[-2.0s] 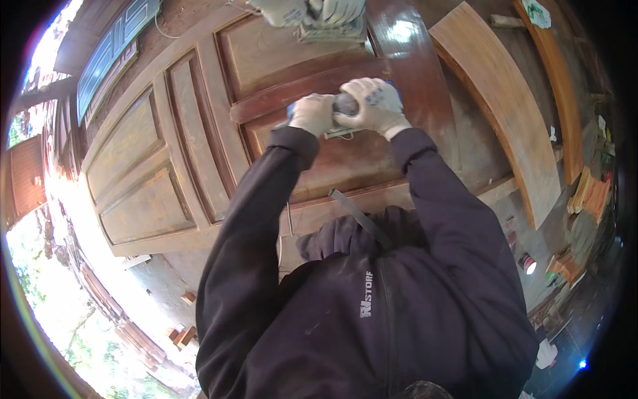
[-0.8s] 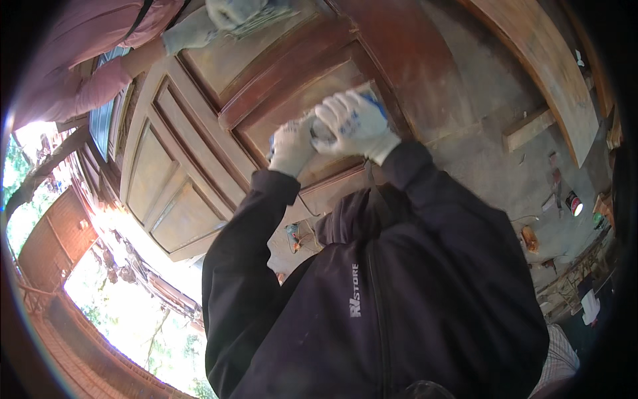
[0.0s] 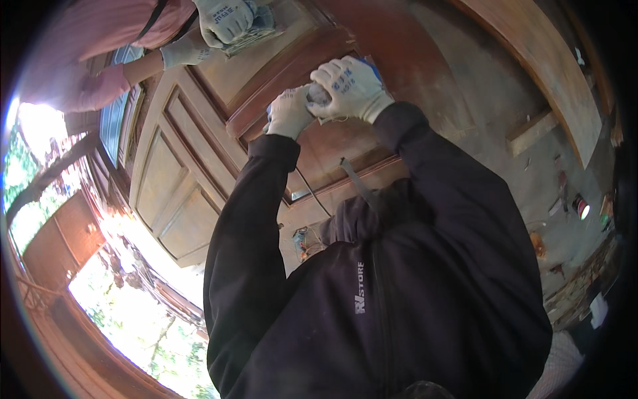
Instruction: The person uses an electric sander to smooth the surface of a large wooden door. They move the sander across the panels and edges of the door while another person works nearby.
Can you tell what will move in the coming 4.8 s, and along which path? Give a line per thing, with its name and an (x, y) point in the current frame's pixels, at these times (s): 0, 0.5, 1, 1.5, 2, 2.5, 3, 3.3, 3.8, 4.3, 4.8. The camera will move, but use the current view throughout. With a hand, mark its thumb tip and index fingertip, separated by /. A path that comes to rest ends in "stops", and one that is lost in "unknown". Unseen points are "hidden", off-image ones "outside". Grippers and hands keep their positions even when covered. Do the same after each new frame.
blue and gray electric sander: (318, 96) (356, 149) (341, 117) (319, 169) (305, 153) (291, 118) (343, 163) (298, 105) (344, 156) (259, 155) (287, 162)
left hand: (325, 108)/(313, 98) (350, 154)/(346, 139) (340, 123)/(334, 111) (314, 168)/(310, 157) (305, 159)/(298, 153) (290, 123)/(283, 118) (337, 159)/(336, 148) (302, 112)/(292, 102) (339, 152)/(338, 145) (258, 157)/(254, 152) (285, 161)/(281, 156)
right hand: (313, 107)/(320, 82) (349, 158)/(350, 130) (337, 129)/(335, 102) (329, 180)/(304, 159) (315, 167)/(290, 146) (295, 137)/(275, 110) (344, 177)/(328, 150) (306, 122)/(286, 95) (346, 170)/(332, 142) (262, 172)/(250, 150) (288, 177)/(273, 153)

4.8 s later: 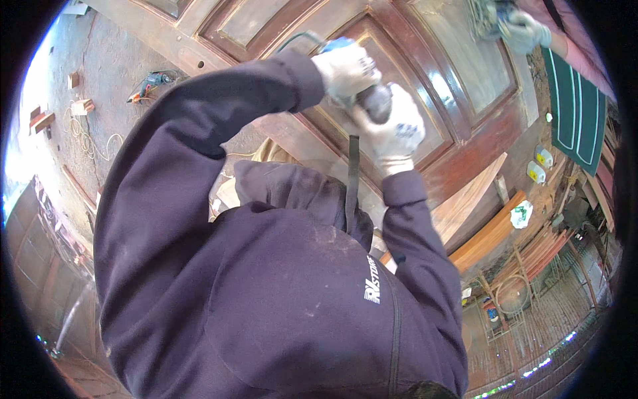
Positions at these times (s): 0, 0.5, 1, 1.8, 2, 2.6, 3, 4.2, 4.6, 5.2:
blue and gray electric sander: (369, 96) (360, 91) (419, 90) (369, 141) (321, 93) (388, 171) (361, 128) (358, 168) (356, 168) (371, 182)
left hand: (358, 84)/(364, 78) (351, 84)/(353, 78) (397, 83)/(401, 71) (364, 129)/(365, 125) (318, 81)/(329, 72) (374, 158)/(374, 153) (349, 128)/(354, 110) (342, 155)/(344, 147) (339, 157)/(343, 150) (355, 167)/(360, 160)
right hand: (356, 105)/(390, 85) (350, 102)/(377, 84) (403, 98)/(433, 81) (357, 149)/(387, 134) (314, 103)/(346, 81) (377, 183)/(405, 170) (358, 147)/(390, 131) (353, 186)/(386, 166) (351, 187)/(386, 167) (367, 198)/(401, 184)

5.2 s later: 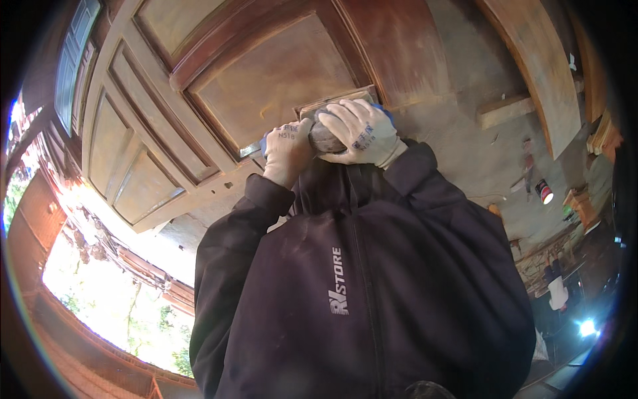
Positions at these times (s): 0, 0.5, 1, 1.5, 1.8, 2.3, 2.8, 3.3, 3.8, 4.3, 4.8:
blue and gray electric sander: (323, 134) (277, 32) (324, 115) (299, 24) (316, 39) (230, 93) (309, 29) (218, 84) (364, 6) (221, 85) (227, 71)
left hand: (308, 137)/(306, 128) (264, 37)/(264, 36) (311, 121)/(310, 109) (299, 42)/(277, 32) (373, 100)/(344, 79) (195, 79)/(203, 81) (250, 11)/(264, 13) (180, 72)/(192, 67) outside (177, 84)/(191, 78) (173, 86)/(189, 80)
right hand: (324, 154)/(320, 113) (278, 50)/(267, 10) (324, 134)/(314, 96) (291, 44)/outside (320, 66)/(320, 11) (242, 112)/(228, 71) (329, 54)/(333, 23) (235, 101)/(218, 64) (373, 40)/(378, 27) (246, 100)/(229, 66) (267, 73)/(269, 61)

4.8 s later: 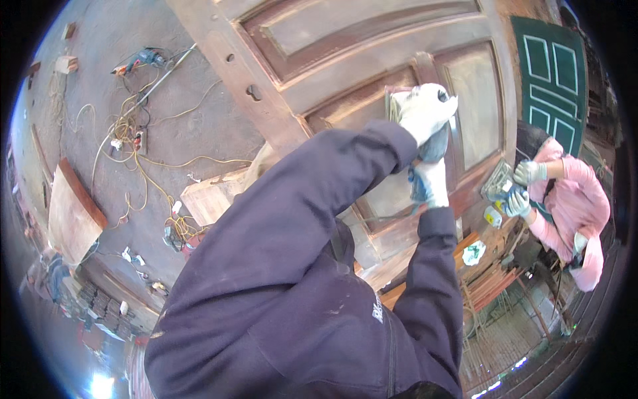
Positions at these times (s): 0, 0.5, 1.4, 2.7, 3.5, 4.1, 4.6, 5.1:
blue and gray electric sander: (429, 143) (416, 157) (371, 175) (439, 195) (408, 120) (395, 217) (410, 209) (428, 203)
left hand: (453, 105)/(441, 110) (438, 117)/(429, 123) (395, 140)/(387, 146) (458, 178)/(449, 182) (424, 64)/(420, 72) (409, 234)/(417, 205) (422, 220)/(437, 194) (442, 214)/(457, 188)
right hand: (406, 159)/(411, 158) (399, 179)/(407, 172) (361, 189)/(384, 163) (425, 197)/(456, 187) (402, 106)/(430, 93) (363, 228)/(383, 221) (388, 210)/(397, 214) (408, 201)/(421, 199)

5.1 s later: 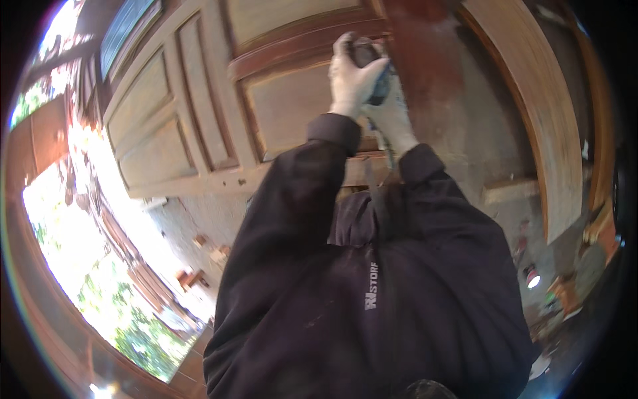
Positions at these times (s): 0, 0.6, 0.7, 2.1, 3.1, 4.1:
blue and gray electric sander: (371, 76) (260, 134) (259, 138) (280, 141) (357, 102) (318, 97)
left hand: (384, 61)/(349, 36) (253, 114)/(241, 111) (252, 117)/(244, 113) (264, 122)/(268, 127) (347, 73)/(347, 74) (304, 67)/(304, 65)
right hand: (356, 104)/(389, 73) (270, 151)/(277, 117) (270, 157)/(274, 121) (277, 158)/(267, 126) (353, 114)/(358, 80) (300, 112)/(310, 75)

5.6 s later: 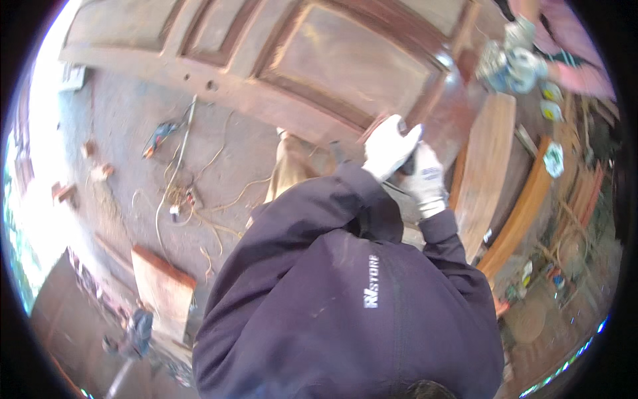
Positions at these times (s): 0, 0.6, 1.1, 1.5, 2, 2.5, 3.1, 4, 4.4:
blue and gray electric sander: (402, 155) (247, 101) (315, 129) (414, 176) (454, 91) (419, 181) (458, 98) (494, 117) (478, 136)
left hand: (418, 128)/(399, 133) (205, 74)/(213, 75) (283, 94)/(286, 94) (407, 147)/(403, 141) (459, 63)/(453, 64) (437, 181)/(429, 176) (474, 82)/(466, 82) (510, 101)/(502, 98) (493, 121)/(485, 117)
right hand: (390, 169)/(409, 139) (218, 98)/(220, 82) (294, 133)/(305, 110) (396, 185)/(422, 162) (441, 93)/(471, 88) (395, 196)/(428, 185) (440, 100)/(470, 92) (482, 107)/(505, 106) (465, 133)/(491, 129)

